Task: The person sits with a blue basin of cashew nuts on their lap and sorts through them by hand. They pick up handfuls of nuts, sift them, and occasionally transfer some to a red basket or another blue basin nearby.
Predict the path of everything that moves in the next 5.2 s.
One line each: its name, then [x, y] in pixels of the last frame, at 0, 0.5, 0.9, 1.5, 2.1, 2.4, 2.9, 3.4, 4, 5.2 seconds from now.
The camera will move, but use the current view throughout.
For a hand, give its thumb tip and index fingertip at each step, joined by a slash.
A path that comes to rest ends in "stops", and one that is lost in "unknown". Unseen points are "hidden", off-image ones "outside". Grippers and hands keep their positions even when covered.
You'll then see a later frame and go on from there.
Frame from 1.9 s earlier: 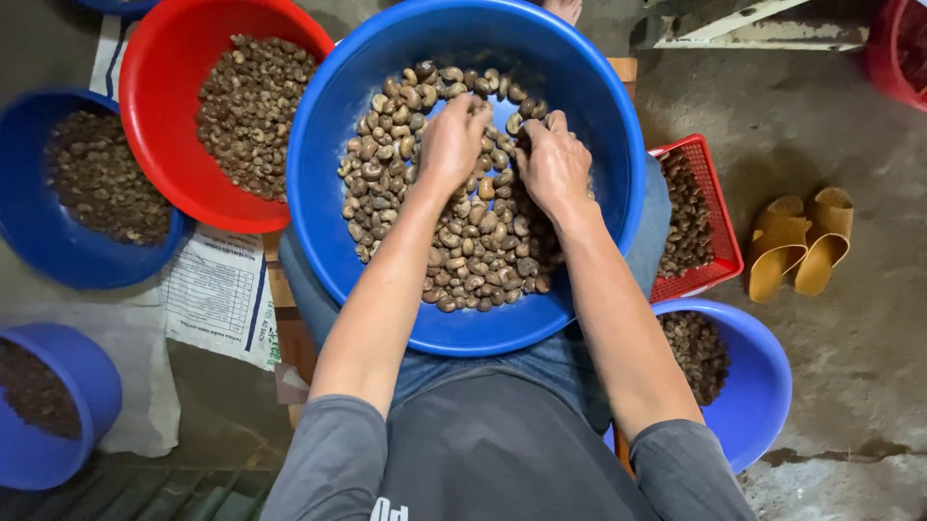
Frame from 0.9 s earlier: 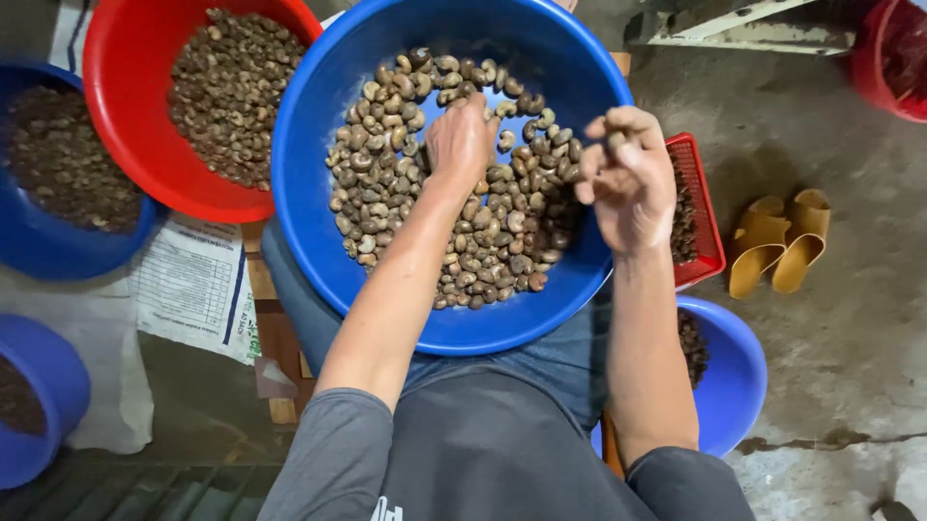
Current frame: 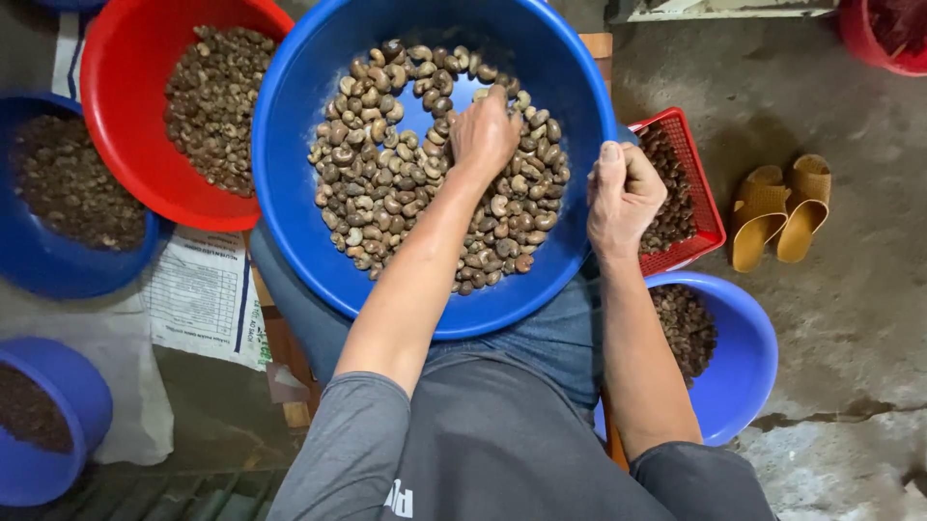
large blue basin of cashews: [435, 153] [463, 177] [455, 175] [427, 153] stops
handful of cashew nuts: hidden hidden hidden hidden [522, 117] [509, 143] [503, 119] [422, 182] [581, 215] hidden
handful of cashew nuts: hidden [423, 196] [389, 189] hidden hidden hidden hidden hidden hidden hidden
left hand: [513, 119]/[500, 97] [421, 159]/[429, 167] [395, 155]/[398, 143] [413, 107]/[415, 105] [422, 113]/[420, 107] [394, 127]/[406, 116] [356, 176]/[348, 153] [377, 137]/[385, 130] [398, 146]/[400, 132] [339, 151]/[334, 139]
right hand: [610, 149]/[597, 180] [627, 164]/[628, 146] [588, 177]/[565, 149] [526, 123]/[535, 126] [509, 116]/[514, 118] [519, 97]/[499, 115] [495, 113]/[497, 77] [422, 122]/[403, 154] [600, 176]/[567, 183] [499, 173]/[511, 136]

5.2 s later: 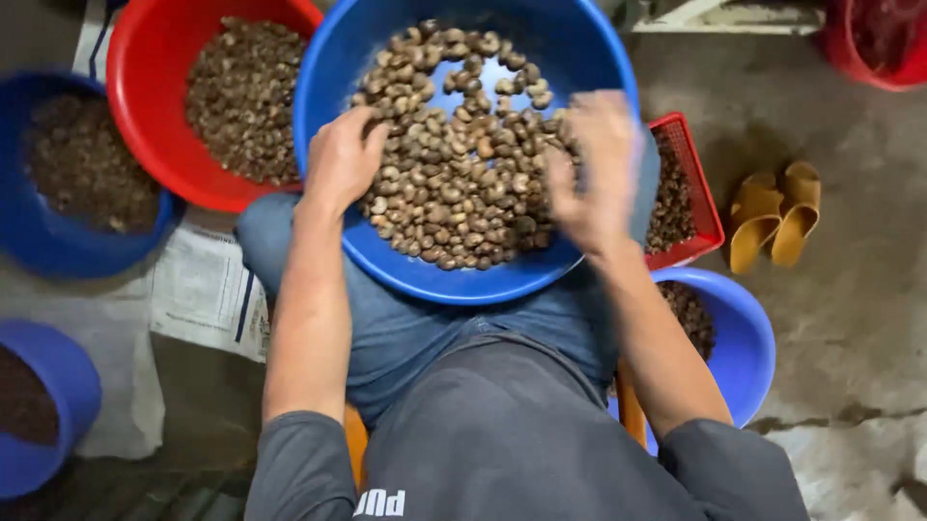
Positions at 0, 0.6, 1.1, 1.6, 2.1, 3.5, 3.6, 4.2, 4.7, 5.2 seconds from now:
left hand: [384, 131]/[379, 121] [384, 134]/[384, 124] [425, 128]/[432, 112] [427, 131]/[441, 127] [422, 107]/[436, 95] [406, 118]/[411, 116] [412, 126]/[417, 117] [426, 128]/[425, 123] [429, 133]/[426, 142] [391, 85]/[415, 84]
right hand: [549, 146]/[563, 109] [436, 221]/[440, 168] [458, 215]/[468, 164] [465, 178]/[491, 132] [506, 98]/[511, 81] [458, 133]/[462, 124] [452, 125]/[457, 121] [467, 122]/[476, 117] [526, 90]/[521, 82] [501, 82]/[503, 75]

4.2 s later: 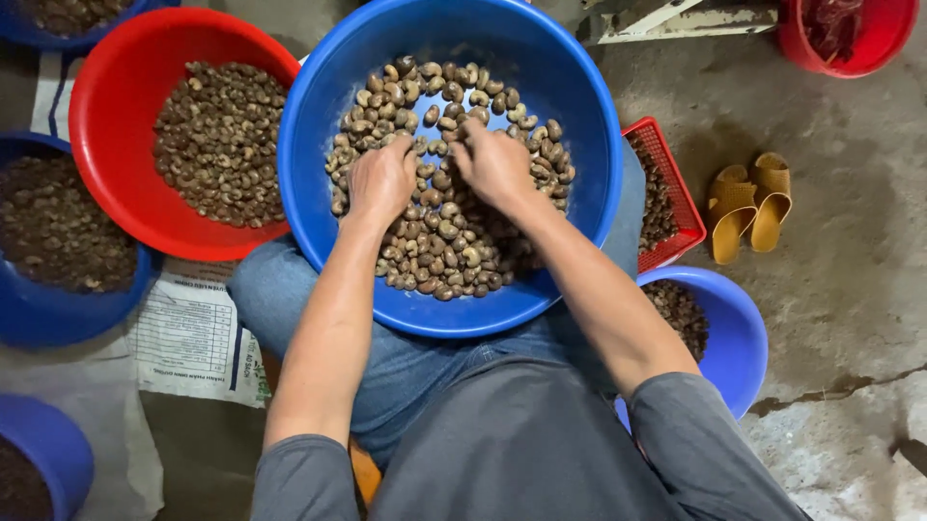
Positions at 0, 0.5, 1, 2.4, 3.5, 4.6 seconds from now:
left hand: [414, 157]/[412, 152] [416, 161]/[414, 170] [385, 126]/[407, 123] [438, 174]/[433, 151] [400, 158]/[407, 151] [407, 188]/[413, 188]
right hand: [455, 149]/[462, 142] [513, 115]/[506, 107] [486, 108]/[487, 101] [458, 126]/[464, 122] [564, 85]/[546, 108] [426, 150]/[431, 153]

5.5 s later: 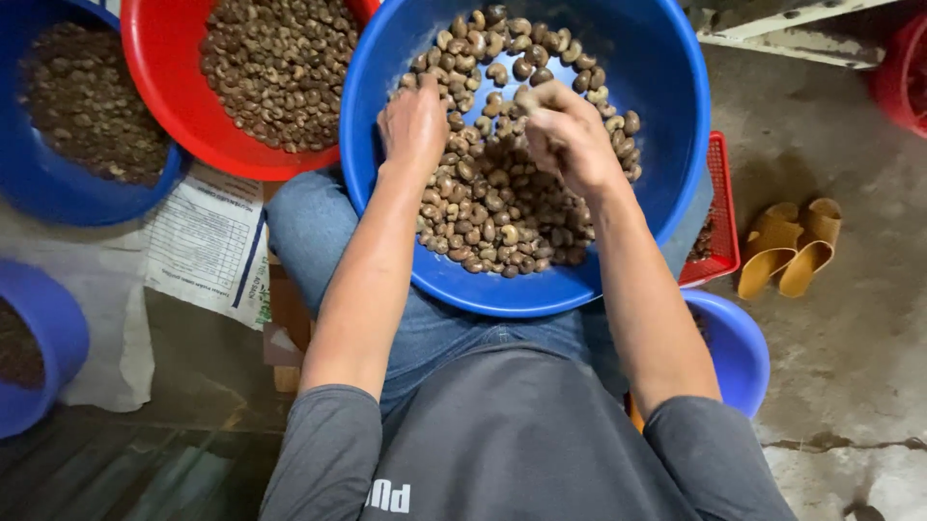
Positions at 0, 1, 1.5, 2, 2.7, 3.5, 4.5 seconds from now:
handful of cashew nuts: [545, 137] hidden hidden [527, 129] [528, 135] [529, 142] hidden
handful of cashew nuts: hidden [378, 148] hidden hidden [399, 119] hidden [433, 88]
left hand: [436, 104]/[432, 90] [374, 107]/[389, 122] [396, 114]/[391, 115] [410, 118]/[411, 105] [398, 94]/[410, 65] [426, 114]/[433, 107] [424, 54]/[444, 71]
right hand: [535, 118]/[531, 110] [456, 141]/[439, 127] [440, 138]/[445, 120] [535, 76]/[511, 101] [436, 96]/[435, 68] [524, 92]/[522, 107] [484, 129]/[494, 126]

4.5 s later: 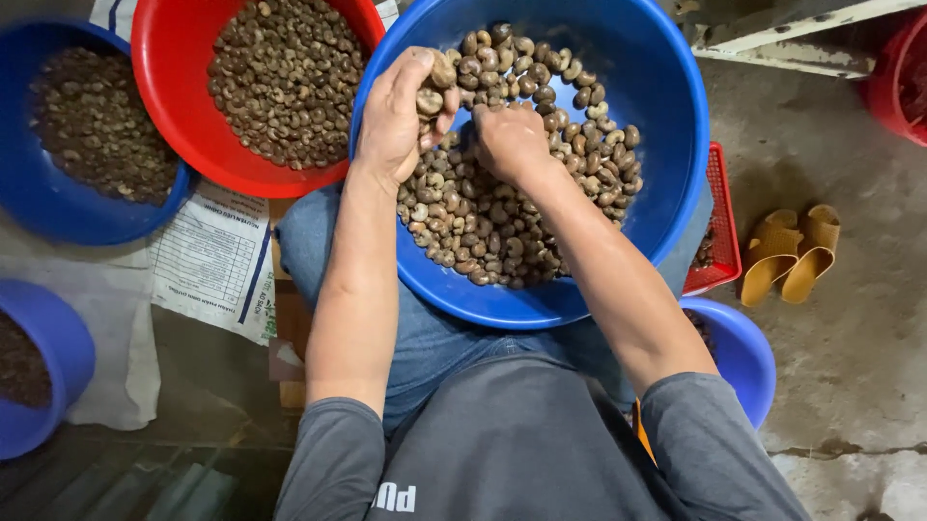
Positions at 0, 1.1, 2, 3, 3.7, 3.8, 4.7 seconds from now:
handful of cashew nuts: hidden [557, 129] [655, 197] hidden hidden hidden hidden
handful of cashew nuts: [433, 90] hidden [470, 142] [429, 133] hidden hidden hidden
left hand: [425, 57]/[443, 73] [494, 87]/[497, 90] [486, 136]/[486, 113] [441, 126]/[444, 99] [426, 101]/[425, 83] [427, 97]/[436, 83] [452, 112]/[467, 105]
right hand: [485, 131]/[494, 128] [562, 74]/[553, 104] [705, 153]/[653, 153] [695, 224]/[730, 191] [467, 140]/[458, 136] [495, 100]/[485, 92] [498, 131]/[499, 114]

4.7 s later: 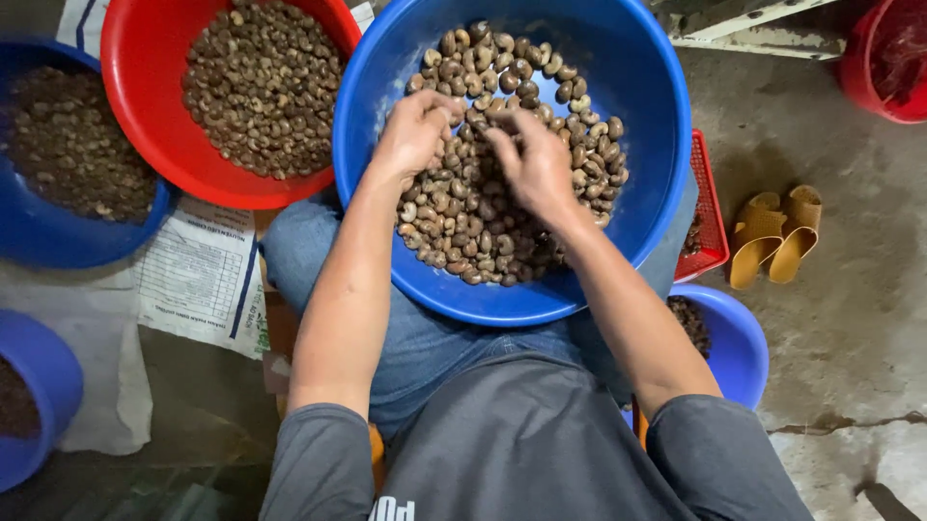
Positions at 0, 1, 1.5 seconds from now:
left hand: [444, 116]/[459, 108] [439, 99]/[424, 94] [472, 163]/[475, 135]
right hand: [492, 133]/[492, 116] [524, 141]/[513, 120] [517, 134]/[497, 144]

